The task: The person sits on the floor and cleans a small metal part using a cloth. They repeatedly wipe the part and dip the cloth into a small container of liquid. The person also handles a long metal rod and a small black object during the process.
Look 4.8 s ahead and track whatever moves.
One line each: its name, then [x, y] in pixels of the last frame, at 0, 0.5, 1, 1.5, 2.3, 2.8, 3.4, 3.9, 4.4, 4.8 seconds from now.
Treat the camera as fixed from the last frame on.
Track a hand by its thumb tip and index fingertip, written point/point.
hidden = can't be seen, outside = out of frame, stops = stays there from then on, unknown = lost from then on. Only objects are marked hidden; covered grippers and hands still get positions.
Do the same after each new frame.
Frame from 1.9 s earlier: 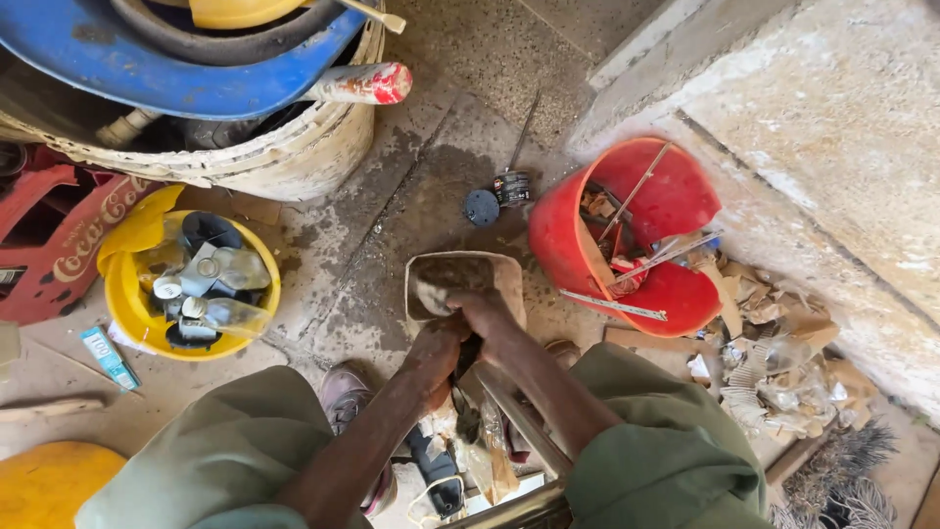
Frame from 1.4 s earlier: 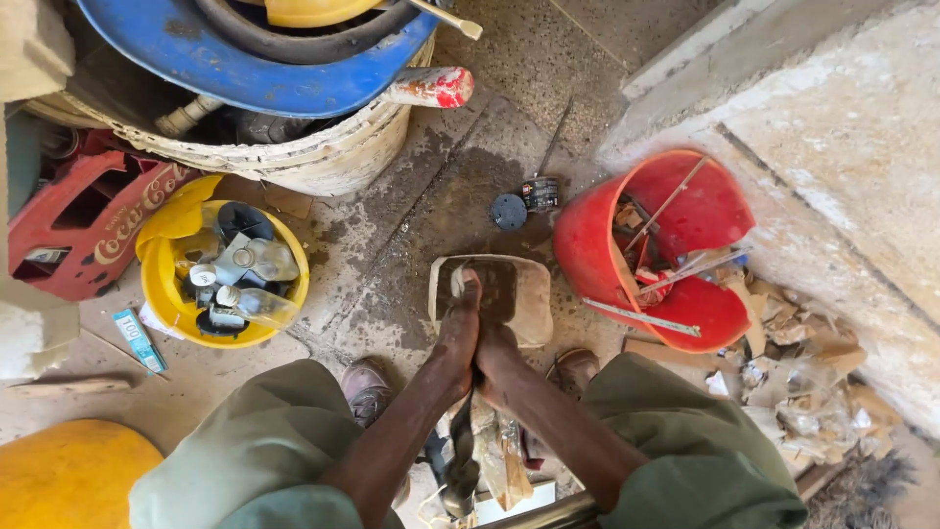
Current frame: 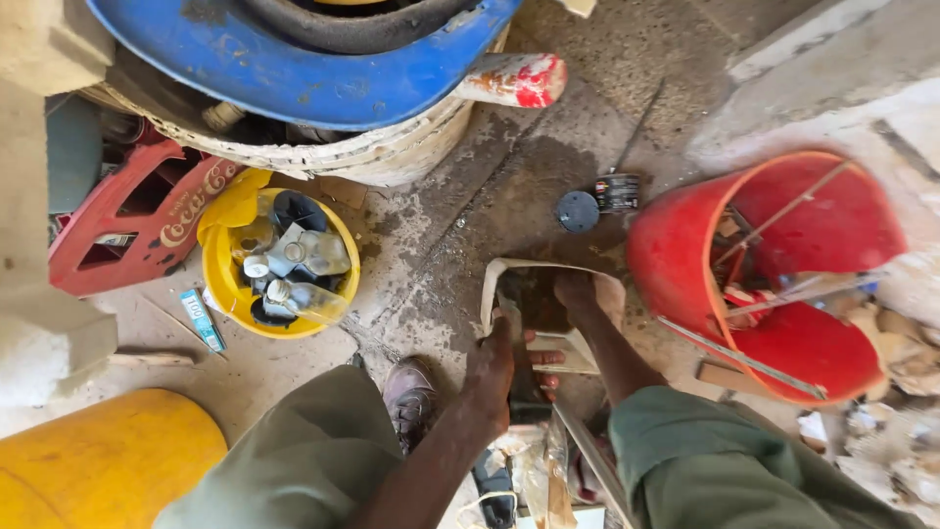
black rubber strip: [521, 375] [521, 361] [520, 405] [578, 377] [523, 339] [530, 365] [538, 389] [510, 321] [526, 329] [560, 320]
left hand: [502, 315]/[535, 337] [515, 313]/[523, 319] [517, 312]/[559, 335] [587, 310]/[610, 348] [503, 292]/[527, 305] [489, 270]/[514, 285] [555, 330]/[559, 337] [507, 317]/[524, 331] [527, 302]/[525, 297] [568, 323]/[580, 316]
right hand: [555, 288]/[557, 285] [532, 288]/[534, 302] [520, 332]/[495, 335] [549, 305]/[538, 302] [490, 366]/[519, 309] [483, 366]/[511, 323] [530, 276]/[525, 299] [526, 290]/[532, 286] [538, 331]/[523, 323] [578, 319]/[567, 301]

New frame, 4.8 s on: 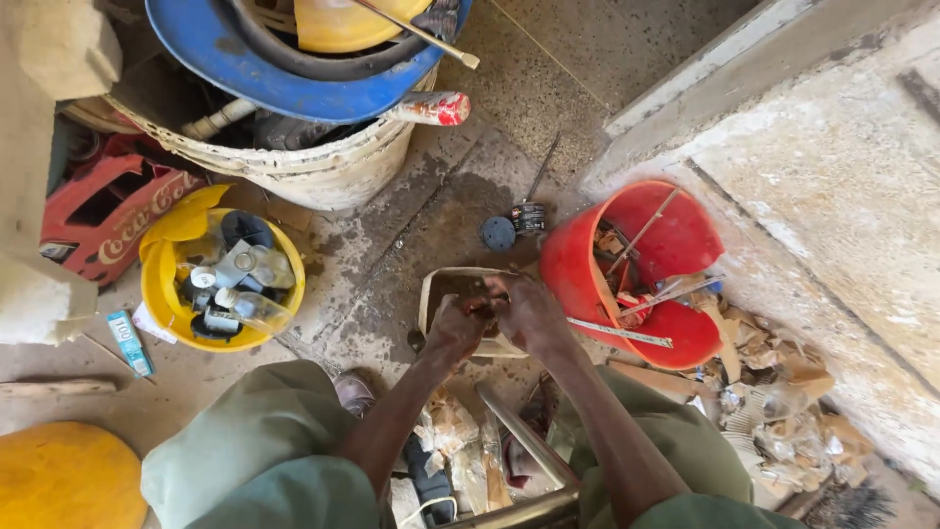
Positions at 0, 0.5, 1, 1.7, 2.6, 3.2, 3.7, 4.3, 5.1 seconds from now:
black rubber strip: [482, 306] [485, 296] [544, 277] [576, 334] outside outside outside outside outside
left hand: [488, 308]/[497, 303] [482, 316]/[482, 311] [457, 340]/[450, 342] [451, 413]/[432, 406] outside outside/[430, 528] outside outside outside/[476, 522]
right hand: [495, 302]/[486, 290] [518, 276]/[516, 278] [677, 230]/[678, 241] [803, 327]/[811, 309] outside outside outside outside outside

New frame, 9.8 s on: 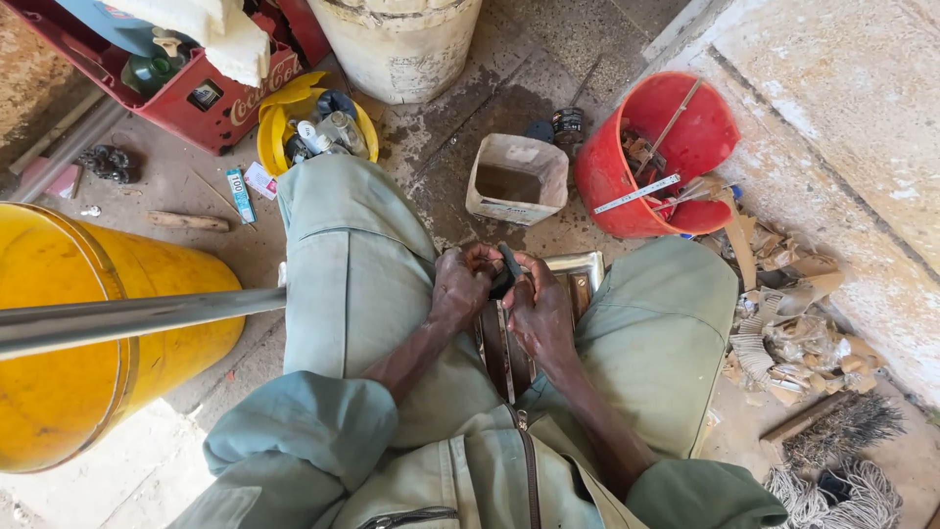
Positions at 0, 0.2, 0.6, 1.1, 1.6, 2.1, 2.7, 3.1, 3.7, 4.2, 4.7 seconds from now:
short dark metal blade: [511, 263] [510, 267] [505, 263] [508, 277] [511, 279] [504, 263] [504, 263] [509, 275] [507, 270] [507, 269] [513, 291]
right hand: [521, 284]/[513, 258] [523, 290]/[513, 260] [516, 282]/[507, 258] [522, 297]/[511, 265] [523, 302]/[513, 267] [516, 289]/[508, 260] [516, 287]/[505, 260] [516, 296]/[508, 265] [514, 285]/[507, 261] [513, 294]/[505, 263] [515, 310]/[507, 278]

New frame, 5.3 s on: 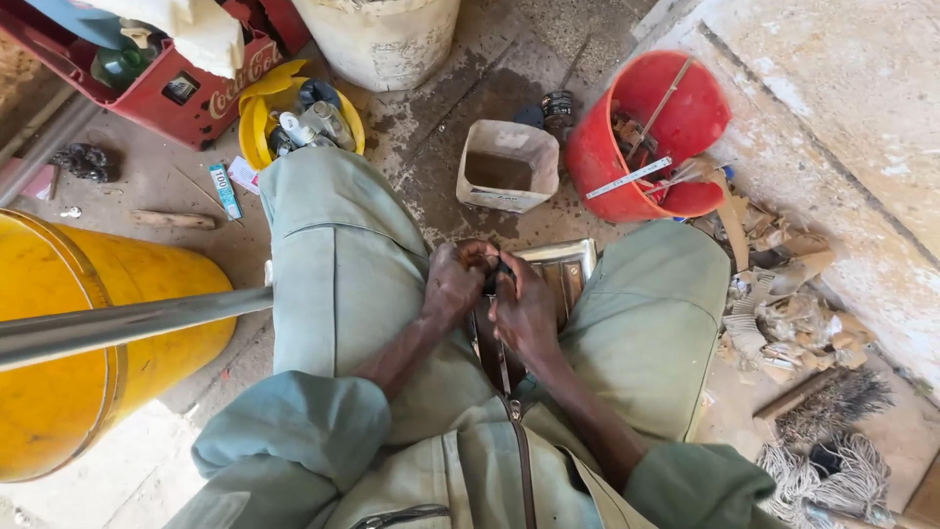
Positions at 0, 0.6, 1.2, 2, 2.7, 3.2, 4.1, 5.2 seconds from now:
black rubber strip: [491, 278] [490, 273] [497, 272] [534, 286] [526, 300] [519, 283] [515, 301] [513, 300]
short dark metal blade: [501, 262] [499, 257] [557, 245] [575, 232] [558, 237] [546, 270] [523, 273] [518, 267]
left hand: [499, 264]/[506, 258] [492, 258]/[503, 249] [500, 256]/[503, 246] [532, 268]/[542, 255] [527, 281]/[523, 268] [510, 271]/[509, 262] [514, 282]/[519, 280] [516, 285]/[514, 276]
right hand: [507, 279]/[501, 256] [505, 276]/[499, 254] [551, 283]/[537, 251] [554, 264]/[548, 257] [540, 265]/[533, 254] [557, 309]/[571, 268] [540, 312]/[542, 296] [541, 310]/[540, 293]

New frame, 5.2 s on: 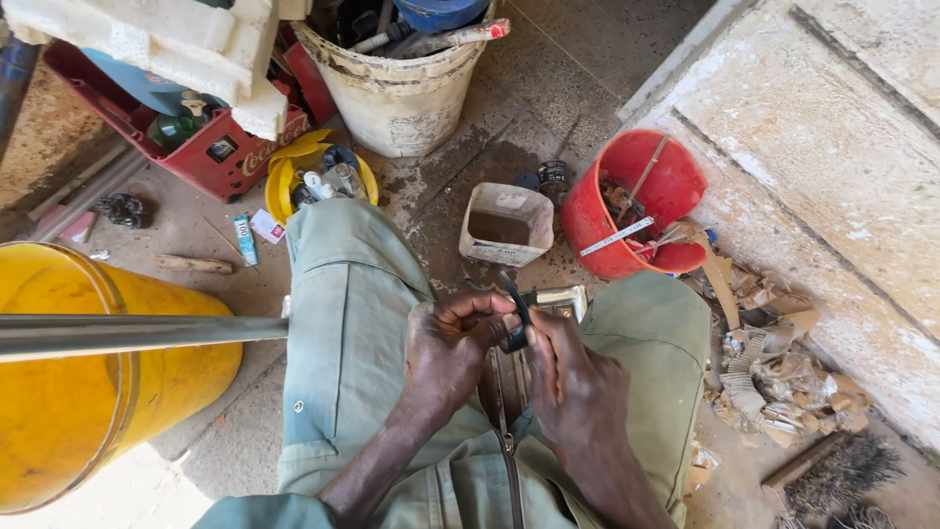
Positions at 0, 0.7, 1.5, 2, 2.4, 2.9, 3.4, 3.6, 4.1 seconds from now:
black rubber strip: [513, 331] [517, 310] [517, 331] [508, 318] [511, 323] [516, 318] [507, 324] [512, 321] [506, 331]
right hand: [537, 339]/[537, 323] [555, 345]/[547, 314] [538, 340]/[533, 306] [544, 367]/[534, 324] [542, 366]/[536, 326] [534, 354]/[532, 321] [528, 340]/[526, 305] [541, 369]/[538, 329] [524, 336]/[523, 305]

